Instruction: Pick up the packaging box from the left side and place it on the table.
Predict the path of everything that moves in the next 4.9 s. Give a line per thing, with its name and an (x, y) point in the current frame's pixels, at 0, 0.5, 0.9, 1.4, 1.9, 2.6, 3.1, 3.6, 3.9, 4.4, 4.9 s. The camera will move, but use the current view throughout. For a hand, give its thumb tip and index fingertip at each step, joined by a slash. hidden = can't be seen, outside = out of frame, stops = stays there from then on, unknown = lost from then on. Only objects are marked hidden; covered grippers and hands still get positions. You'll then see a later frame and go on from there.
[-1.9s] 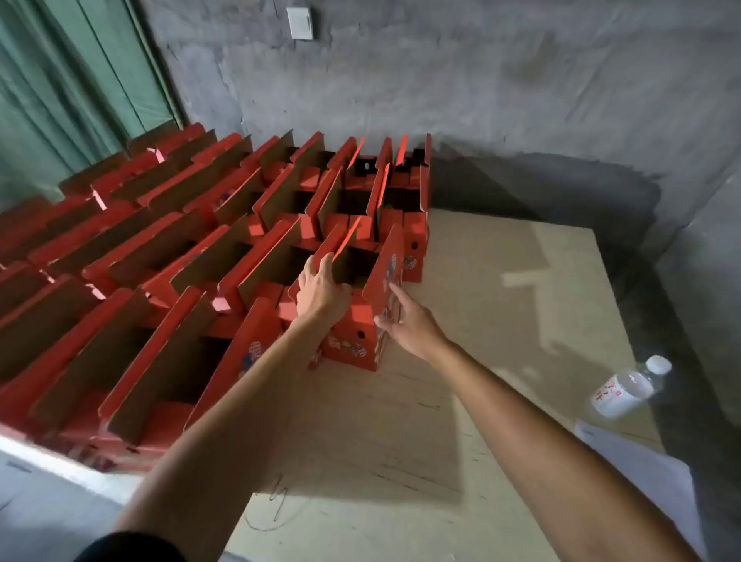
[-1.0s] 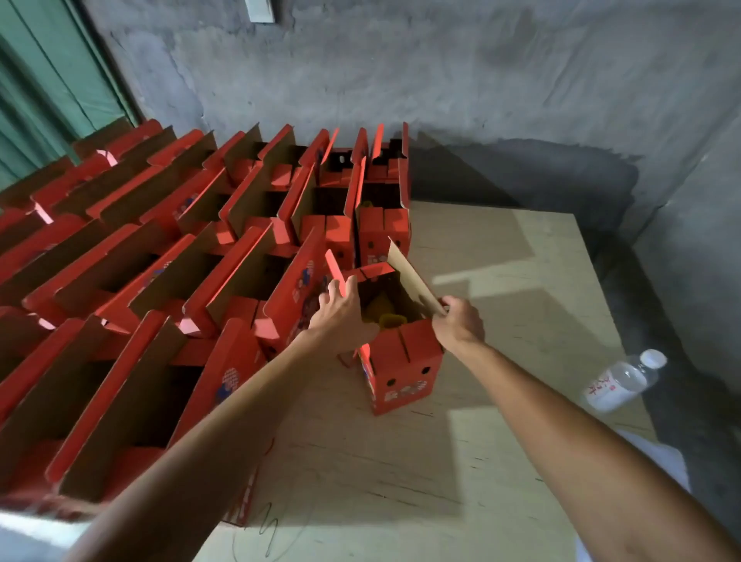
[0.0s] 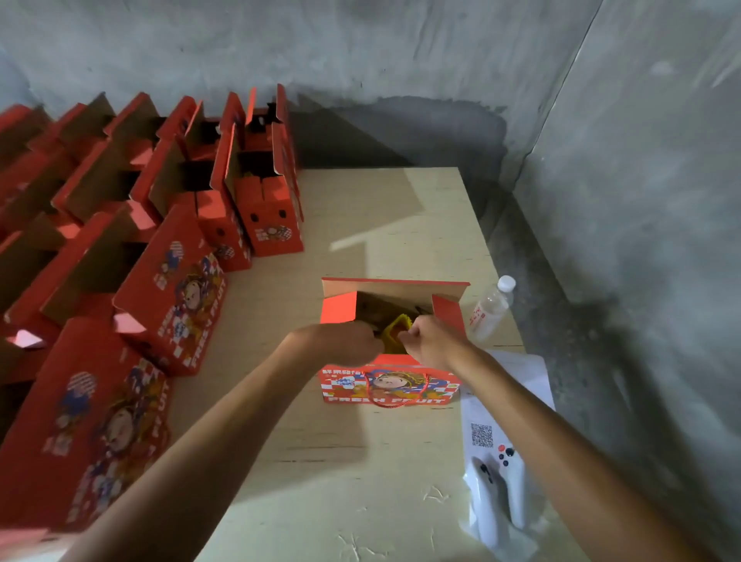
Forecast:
red cardboard fruit box: (391, 353) (392, 349) (395, 349) (393, 347) (393, 351) (395, 353) (397, 352) (394, 351) (394, 353) (384, 343) (356, 343)
left hand: (374, 339)/(363, 357) (337, 315)/(333, 306) (382, 367)/(341, 319) (336, 321)/(338, 318) (354, 342)/(342, 313) (350, 332)/(334, 315) (377, 320)/(360, 326) (322, 323)/(350, 347) (343, 326)/(343, 302) (369, 340)/(349, 291) (357, 366)/(351, 329)
right hand: (405, 337)/(421, 351) (450, 322)/(449, 314) (439, 359)/(455, 320) (452, 324)/(462, 301) (445, 338)/(454, 323) (450, 329)/(478, 320) (450, 342)/(444, 339) (478, 377)/(453, 359) (457, 373)/(450, 343) (461, 296)/(467, 307) (397, 305)/(368, 278)

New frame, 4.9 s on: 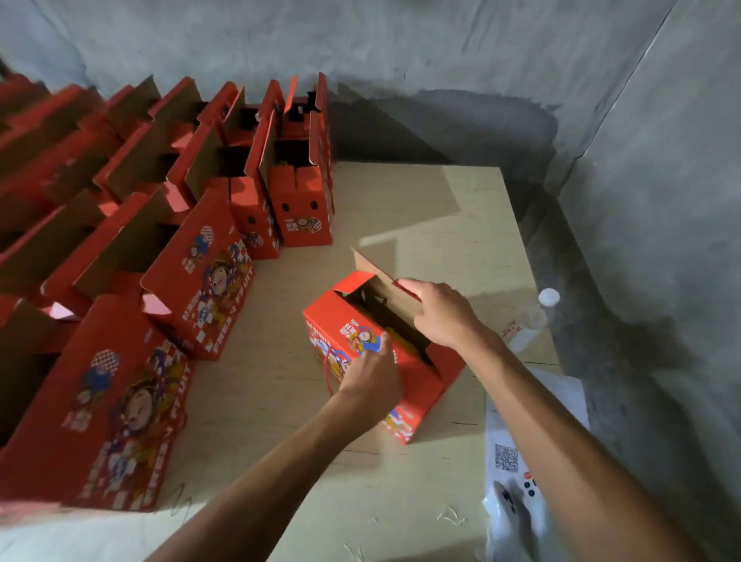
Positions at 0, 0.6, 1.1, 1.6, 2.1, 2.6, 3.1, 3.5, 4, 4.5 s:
left hand: (379, 372)/(376, 332) (398, 384)/(391, 329) (413, 385)/(389, 334) (332, 338)/(331, 325) (332, 327)/(290, 285) (342, 343)/(329, 323) (340, 332)/(334, 317) (350, 336)/(336, 334) (355, 335)/(345, 332) (319, 340)/(316, 345)
right hand: (427, 311)/(398, 279) (445, 331)/(439, 323) (435, 343)/(435, 330) (439, 340)/(437, 322) (422, 332)/(455, 266) (436, 343)/(443, 316) (442, 334)/(449, 317) (441, 336)/(454, 321) (418, 334)/(450, 338) (432, 347)/(440, 351)

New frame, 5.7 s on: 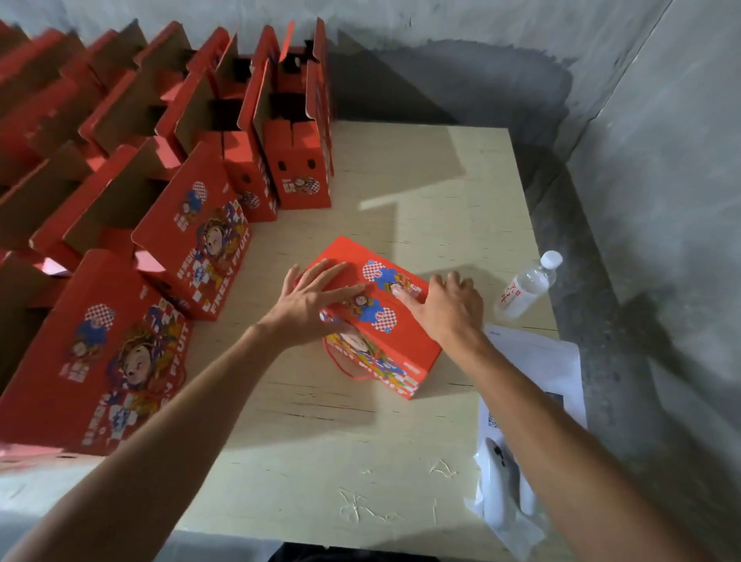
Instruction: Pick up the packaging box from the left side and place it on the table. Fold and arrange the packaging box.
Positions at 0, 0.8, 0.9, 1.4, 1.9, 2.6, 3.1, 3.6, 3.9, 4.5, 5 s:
red cardboard fruit box: (376, 315) (389, 323) (388, 323) (397, 292) (463, 156) (499, 140) stops
red cardboard fruit box: (295, 144) (295, 144) (295, 144) (295, 144) (295, 144) (295, 144) (295, 144) (299, 141) (322, 161) (388, 288) (387, 303)
left hand: (353, 329)/(362, 282) (371, 238)/(377, 228) (411, 256)/(404, 242) (388, 276)/(374, 272) (461, 144)/(448, 139) (485, 123)/(491, 106) (361, 111)/(365, 101) (264, 115)/(254, 93) (279, 139)/(284, 133) (369, 303)/(369, 289) (354, 309)/(359, 287)
right hand: (397, 291)/(437, 295) (385, 278)/(386, 279) (362, 294)/(365, 297) (412, 166)/(394, 182) (483, 36)/(473, 61) (515, 77)/(514, 84) (353, 93)/(357, 92) (317, 113)/(317, 112) (359, 133)/(354, 136) (463, 253)/(455, 235) (418, 298)/(398, 277)

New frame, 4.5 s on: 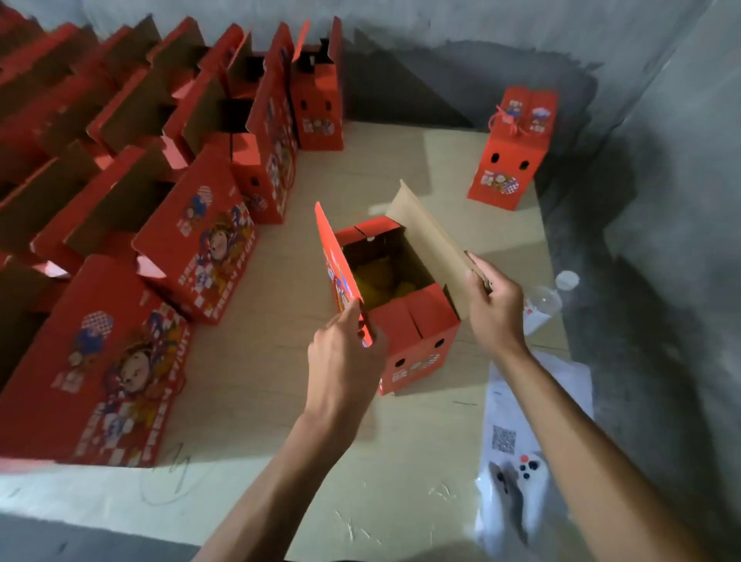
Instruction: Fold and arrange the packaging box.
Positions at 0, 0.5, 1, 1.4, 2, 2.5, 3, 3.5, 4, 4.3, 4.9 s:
red cardboard fruit box: (394, 304) (392, 319) (359, 334) (360, 341) (362, 345) (365, 344) (356, 326) (348, 348) (350, 350) (348, 350) (350, 356)
left hand: (371, 327)/(373, 312) (357, 330)/(362, 308) (403, 386)/(358, 399) (331, 342)/(308, 353) (308, 324)/(274, 295) (346, 329)/(348, 286) (375, 317)/(328, 277) (366, 392)/(358, 340) (378, 374)/(355, 324) (266, 309)/(190, 287) (293, 321)/(264, 269)
right hand: (474, 275)/(467, 255) (424, 321)/(404, 298) (459, 364)/(485, 389) (433, 314)/(429, 306) (419, 339)/(429, 334) (425, 321)/(437, 335) (382, 336)/(400, 316) (431, 289)/(432, 271) (408, 313)/(436, 289) (413, 336)/(414, 328) (406, 319)/(421, 318)

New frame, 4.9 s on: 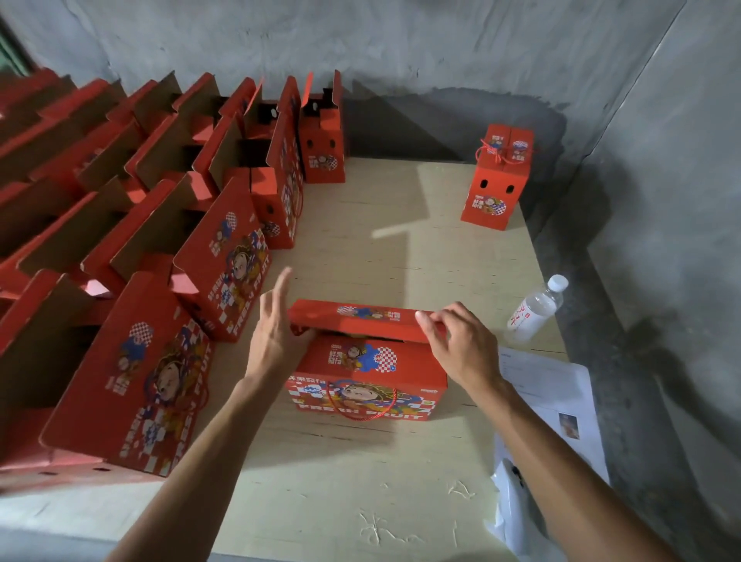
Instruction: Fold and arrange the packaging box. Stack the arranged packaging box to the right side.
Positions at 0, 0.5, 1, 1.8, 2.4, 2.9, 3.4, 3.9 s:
red cardboard fruit box: (367, 360) (367, 357) (367, 359) (368, 350) (365, 359) (405, 232) (452, 149) (455, 169)
left hand: (319, 324)/(292, 277) (330, 323)/(319, 303) (311, 342)/(307, 335) (331, 336)/(340, 349) (339, 274)/(341, 271) (393, 239)/(383, 240) (437, 154)/(426, 157) (430, 158)/(429, 150)
right hand: (421, 315)/(433, 316) (414, 331)/(432, 321) (424, 345)/(430, 342) (396, 337)/(401, 351) (345, 277)/(353, 285) (405, 131)/(404, 148) (468, 71)/(464, 82) (455, 114)/(459, 110)

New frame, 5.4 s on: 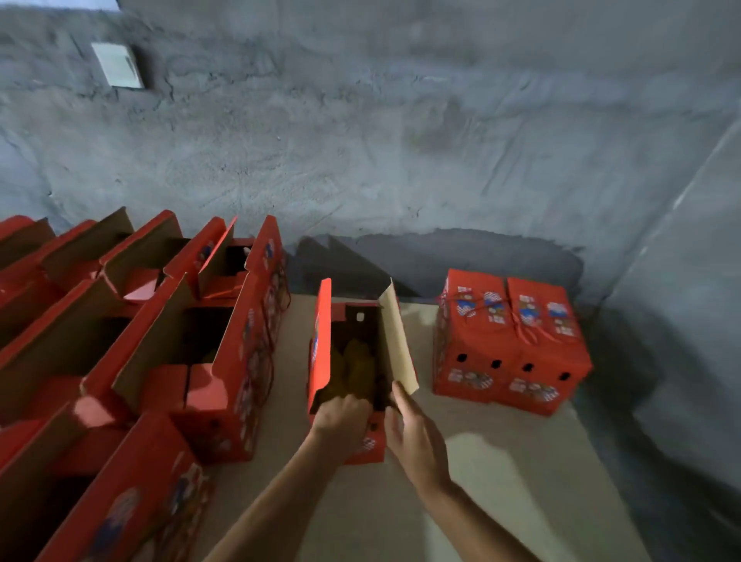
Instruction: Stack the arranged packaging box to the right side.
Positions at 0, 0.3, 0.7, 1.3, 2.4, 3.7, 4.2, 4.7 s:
red cardboard fruit box: (353, 377) (417, 503) outside outside outside outside outside outside
left hand: (370, 422)/(364, 414) outside outside outside outside outside outside outside
right hand: (388, 409)/(395, 379) outside/(483, 550) outside outside outside outside outside outside

